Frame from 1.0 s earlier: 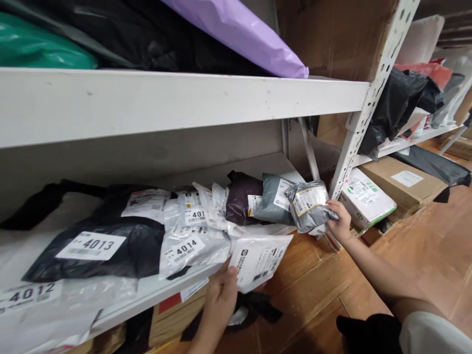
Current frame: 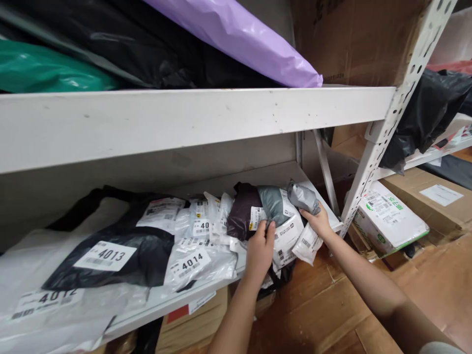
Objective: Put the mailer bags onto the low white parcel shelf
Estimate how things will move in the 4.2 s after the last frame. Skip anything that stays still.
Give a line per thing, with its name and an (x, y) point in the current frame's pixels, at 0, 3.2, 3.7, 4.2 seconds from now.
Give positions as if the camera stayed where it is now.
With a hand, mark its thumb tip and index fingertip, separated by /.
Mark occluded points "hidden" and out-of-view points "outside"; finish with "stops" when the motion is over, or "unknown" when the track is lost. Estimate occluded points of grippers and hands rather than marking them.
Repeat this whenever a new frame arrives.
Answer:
small silver-gray mailer bag: (304, 199) (296, 207) stops
large flat white mailer bag: (286, 239) hidden (172, 302) (219, 345)
small white mailer bag: (308, 244) (334, 311) outside (344, 282)
black mailer bag with white label: (273, 280) (275, 310) (264, 303) (306, 253)
right hand: (303, 209)/(309, 206) (303, 284)/(291, 261) (281, 307)/(276, 336) (339, 258)/(350, 260)

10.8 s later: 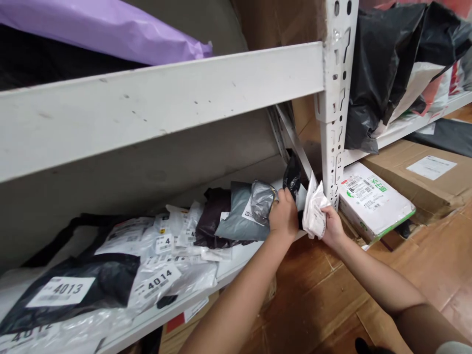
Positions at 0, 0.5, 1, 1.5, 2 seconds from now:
large flat white mailer bag: (301, 209) (299, 192) (300, 188) (300, 186) (289, 196)
small white mailer bag: (310, 210) (306, 199) (308, 197) (306, 193) (294, 190)
black mailer bag with white label: (293, 179) (284, 190) (289, 186) (283, 195) (279, 199)
left hand: (285, 203)/(286, 193) (287, 193)/(276, 188) (280, 188)/(279, 167) (295, 215)/(294, 203) (289, 215)/(278, 192)

